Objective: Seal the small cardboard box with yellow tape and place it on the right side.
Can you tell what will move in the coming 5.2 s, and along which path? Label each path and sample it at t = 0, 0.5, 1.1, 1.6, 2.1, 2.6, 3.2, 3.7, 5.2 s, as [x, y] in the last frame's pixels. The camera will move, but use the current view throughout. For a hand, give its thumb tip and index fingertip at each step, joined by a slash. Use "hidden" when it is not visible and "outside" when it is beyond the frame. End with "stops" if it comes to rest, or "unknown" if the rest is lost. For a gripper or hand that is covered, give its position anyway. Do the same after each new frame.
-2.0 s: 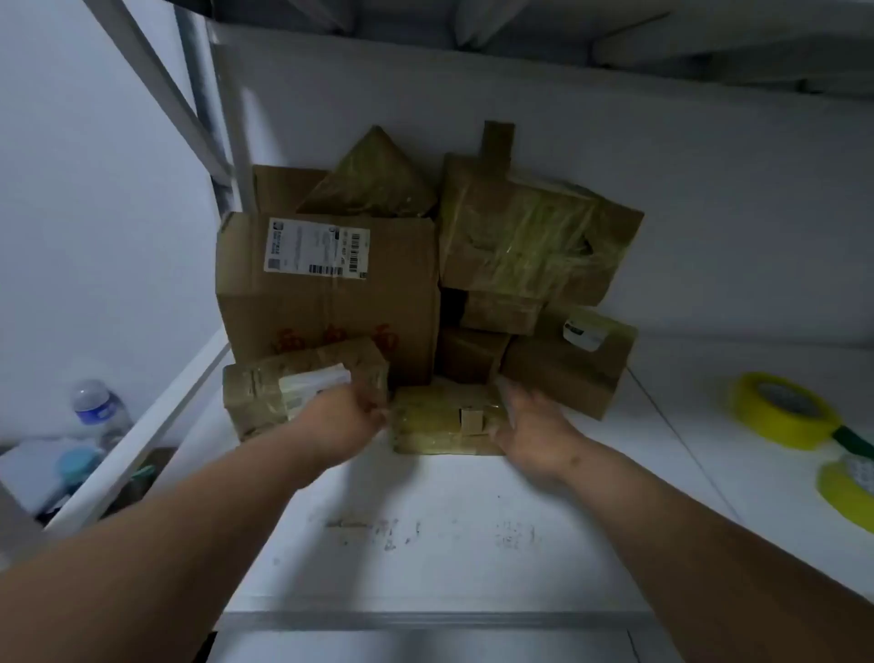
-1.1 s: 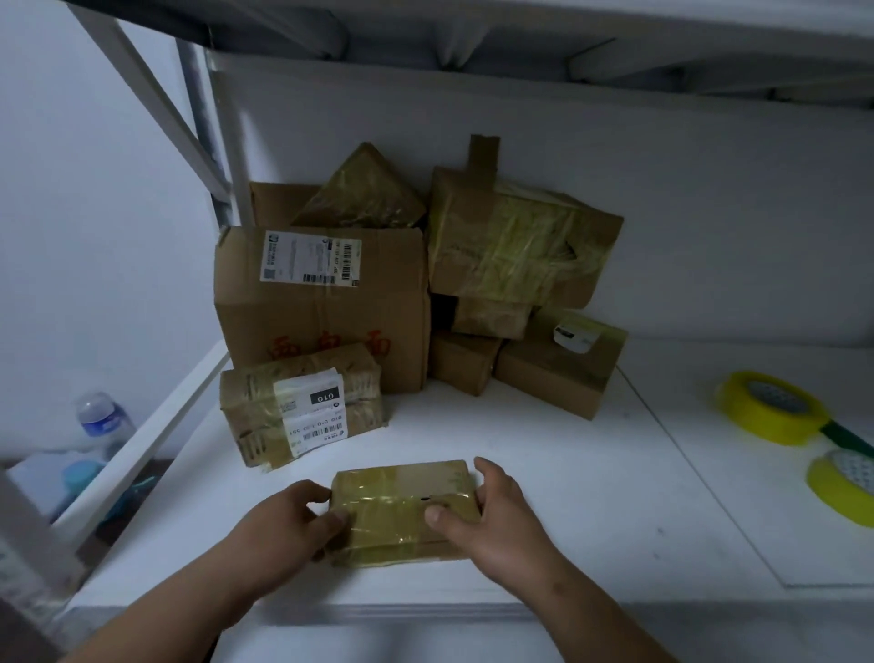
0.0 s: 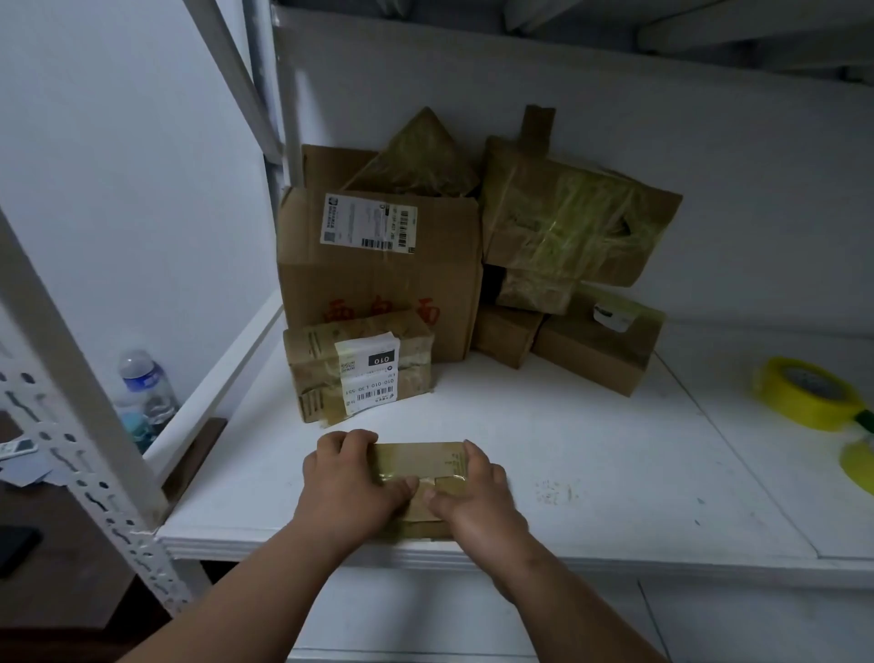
small flat taped cardboard box: [417, 487] [420, 475] [424, 475] [403, 475] stops
thin yellow tape roll: [860, 466] [860, 466] [860, 466] [860, 466] [860, 466] [860, 466] [860, 466] [860, 466] [549, 409]
green utility knife: [866, 420] [866, 420] [866, 420] [866, 420] [866, 420] [869, 416] [872, 412] [838, 370] [616, 412]
left hand: [413, 470]/[372, 428] [417, 461]/[380, 423] [420, 449]/[406, 386] [610, 458]/[592, 401] [715, 431]/[696, 397] [789, 405]/[760, 376] [778, 405]/[744, 380] [757, 401]/[731, 385] [540, 347]/[515, 367]
right hand: [426, 481]/[464, 435] [429, 469]/[464, 425] [446, 491]/[482, 433] [631, 498]/[630, 454] [767, 458]/[760, 435] [862, 407]/[847, 379] outside [841, 395]/[855, 388] [562, 401]/[564, 405]

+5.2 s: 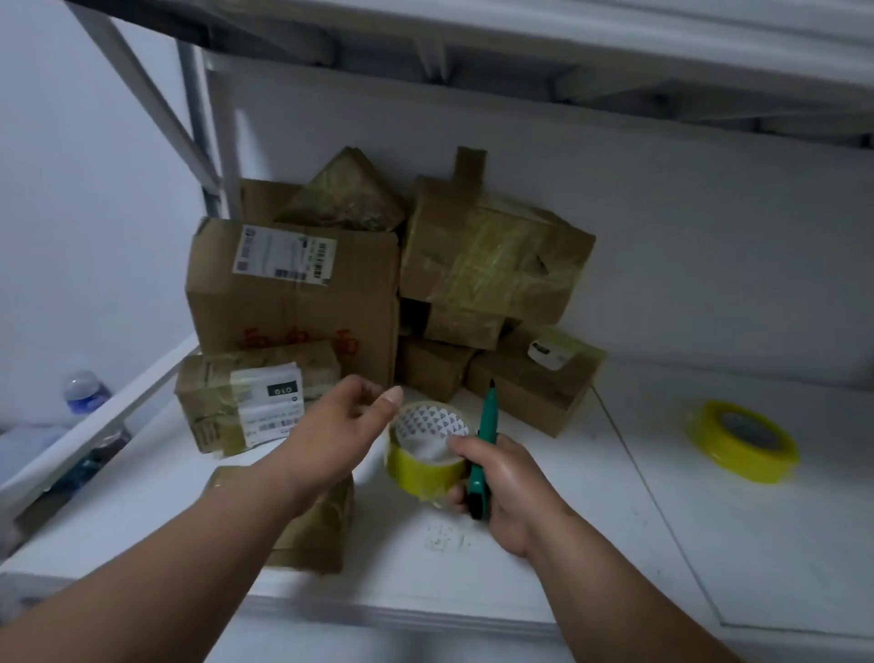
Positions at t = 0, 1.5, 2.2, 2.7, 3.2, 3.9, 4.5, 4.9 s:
thin yellow tape roll: [427, 448] [232, 424] [296, 439] [303, 452] [295, 518] [272, 589] outside [241, 650]
green utility knife: [483, 454] hidden hidden [327, 485] stops
left hand: [405, 383]/[390, 402] [213, 412]/[200, 420] [227, 455]/[210, 465] [203, 456]/[195, 463] [141, 422]/[143, 432] [180, 435]/[174, 425] [280, 444]/[296, 423] [297, 446]/[313, 428]
right hand: [444, 441]/[454, 445] [347, 418]/[361, 424] [339, 435]/[326, 425] [351, 443]/[346, 421] [316, 522]/[344, 451] [279, 580]/[309, 503] [234, 658]/[254, 644] [235, 624]/[240, 610]

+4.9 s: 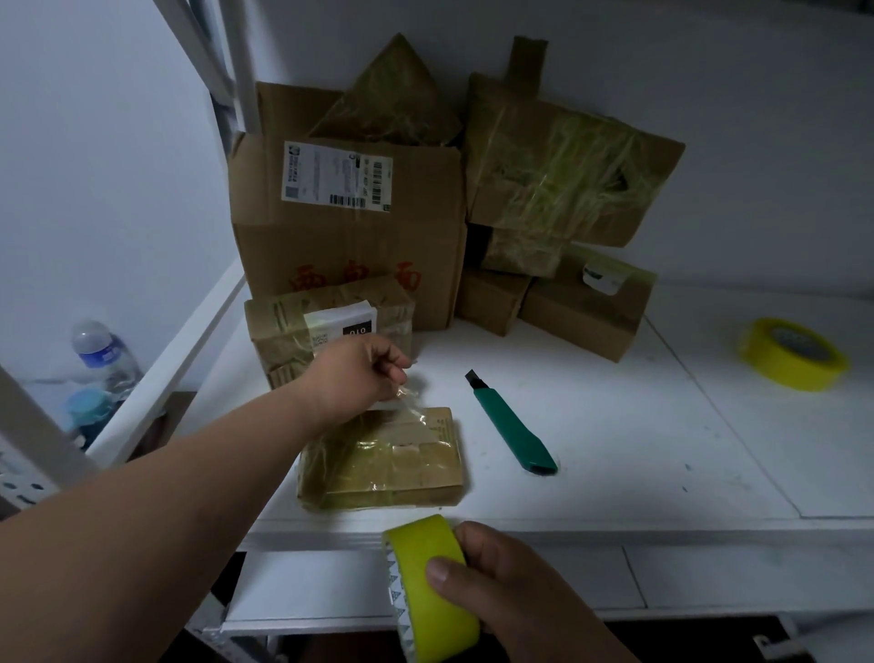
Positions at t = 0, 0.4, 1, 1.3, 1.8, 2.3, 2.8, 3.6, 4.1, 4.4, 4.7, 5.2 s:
small flat taped cardboard box: [384, 458] [384, 458] [384, 458] [384, 458] [384, 458] [384, 458] [393, 444] [364, 427] [370, 449] [350, 468] [351, 456] [354, 442]
thin yellow tape roll: [432, 589] [426, 588] [428, 601] [428, 598] [428, 591] [420, 595] [448, 506] [434, 443] [447, 464] [397, 429] [414, 437] [433, 451]
left hand: [391, 388]/[408, 369] [391, 385]/[406, 368] [375, 398]/[403, 412] [409, 412]/[399, 421] [421, 450]/[411, 425] [413, 499]/[439, 428] [427, 413]/[439, 380] [375, 418]/[385, 370] [363, 409]/[387, 382] [362, 464]/[393, 396] [389, 498]/[369, 383] [353, 449]/[366, 397]
right hand: [424, 567]/[406, 552] [421, 571]/[401, 546] [413, 580]/[397, 545] [417, 580]/[400, 547] [412, 568]/[400, 544] [404, 575]/[387, 551] [442, 545]/[428, 504] [440, 400]/[432, 436] [467, 457]/[449, 426] [406, 415]/[393, 430] [414, 400]/[430, 442] [429, 425]/[436, 438]

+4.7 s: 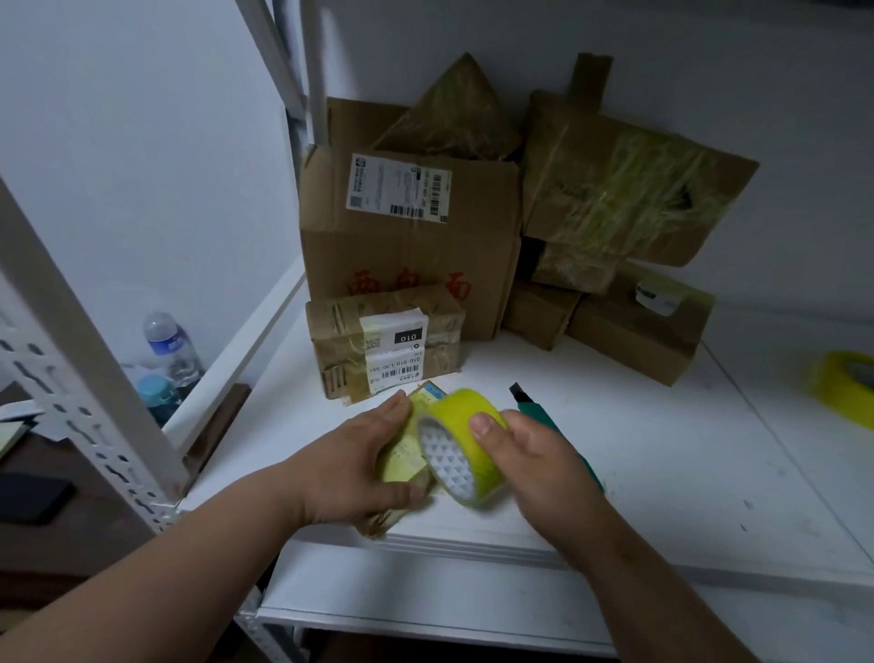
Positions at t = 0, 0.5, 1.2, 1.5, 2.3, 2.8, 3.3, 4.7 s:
small flat taped cardboard box: [400, 458] [404, 445] [391, 419] [393, 432] [383, 437] [404, 433] [372, 472] [379, 438]
thin yellow tape roll: [464, 446] [493, 457] [464, 422] [474, 447] [425, 419] [467, 478] [440, 424] [414, 479]
left hand: [435, 503]/[417, 389] [403, 451]/[415, 402] [400, 442]/[394, 360] [397, 418]/[389, 365] [399, 490]/[386, 382] [423, 493]/[419, 392] [395, 424]/[398, 389] [384, 508]/[363, 396]
right hand: [468, 409]/[479, 452] [480, 434]/[485, 449] [469, 398]/[460, 418] [476, 427]/[478, 451] [448, 435]/[448, 443] [468, 447]/[491, 483] [477, 400]/[471, 436] [436, 449]/[446, 481]

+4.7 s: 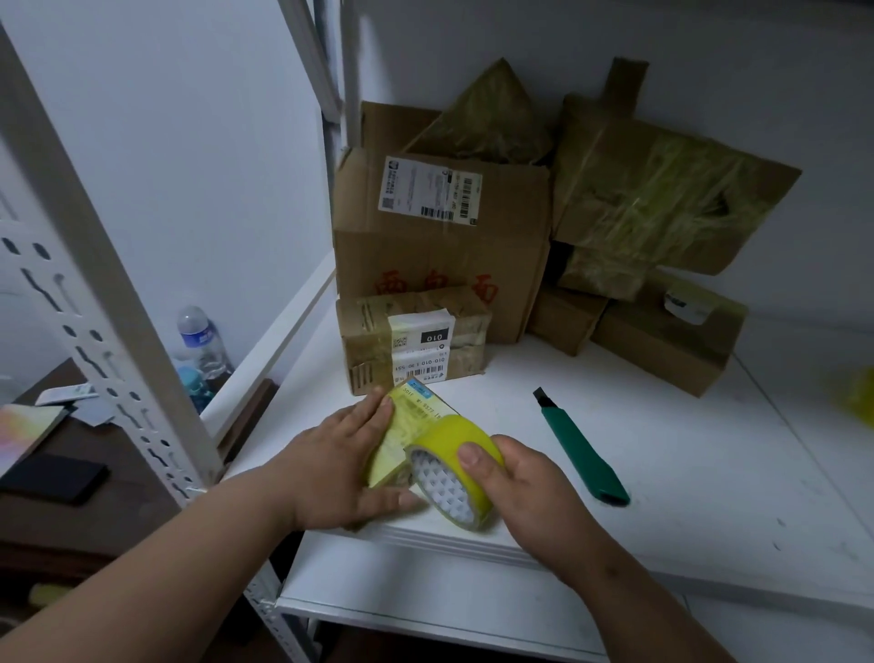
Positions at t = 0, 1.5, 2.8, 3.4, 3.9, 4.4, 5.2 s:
small flat taped cardboard box: [407, 435] [415, 459] [441, 448] [433, 444] [416, 426] [422, 413] [423, 413]
thin yellow tape roll: [456, 472] [508, 495] [507, 544] [473, 517] [473, 517] [454, 466] [478, 499]
left hand: [412, 503]/[390, 393] [412, 457]/[418, 389] [425, 487]/[446, 418] [430, 494]/[440, 423] [378, 471]/[426, 438] [391, 460]/[424, 425] [392, 457]/[390, 441]
right hand: [465, 448]/[472, 481] [504, 481]/[487, 473] [484, 497]/[486, 464] [523, 460]/[449, 417] [486, 476]/[437, 445] [445, 512]/[454, 527] [459, 520]/[473, 544]

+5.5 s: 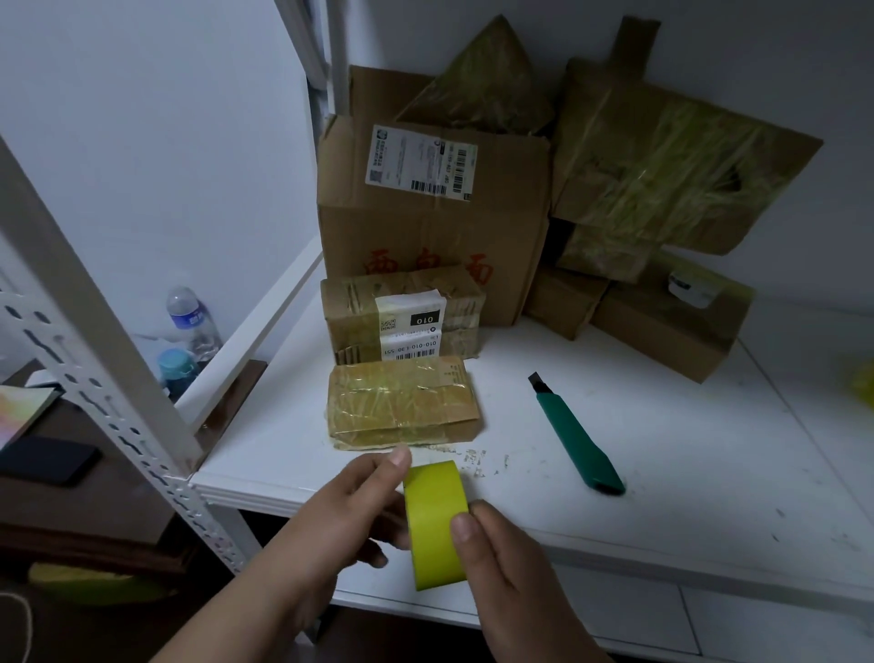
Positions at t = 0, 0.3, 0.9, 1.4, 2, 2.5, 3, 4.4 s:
thin yellow tape roll: [437, 524] [441, 535] [435, 532] [416, 535] [410, 532] [401, 547] [377, 577] [238, 620]
green utility knife: [578, 436] [569, 430] [549, 404] [484, 447] [524, 447] [556, 457] [587, 471] [587, 471]
left hand: [414, 445]/[421, 474] [442, 488]/[439, 473] [432, 482]/[433, 480] [431, 480]/[428, 484] [427, 506]/[422, 477] [414, 512]/[423, 481] [400, 543]/[416, 500] [350, 581]/[357, 520]
right hand: [464, 519]/[448, 534] [541, 451]/[545, 439] [573, 411]/[549, 396] [486, 431]/[466, 415] [530, 421]/[502, 408] [565, 465]/[555, 435] [455, 443]/[424, 396] [372, 504]/[376, 519]

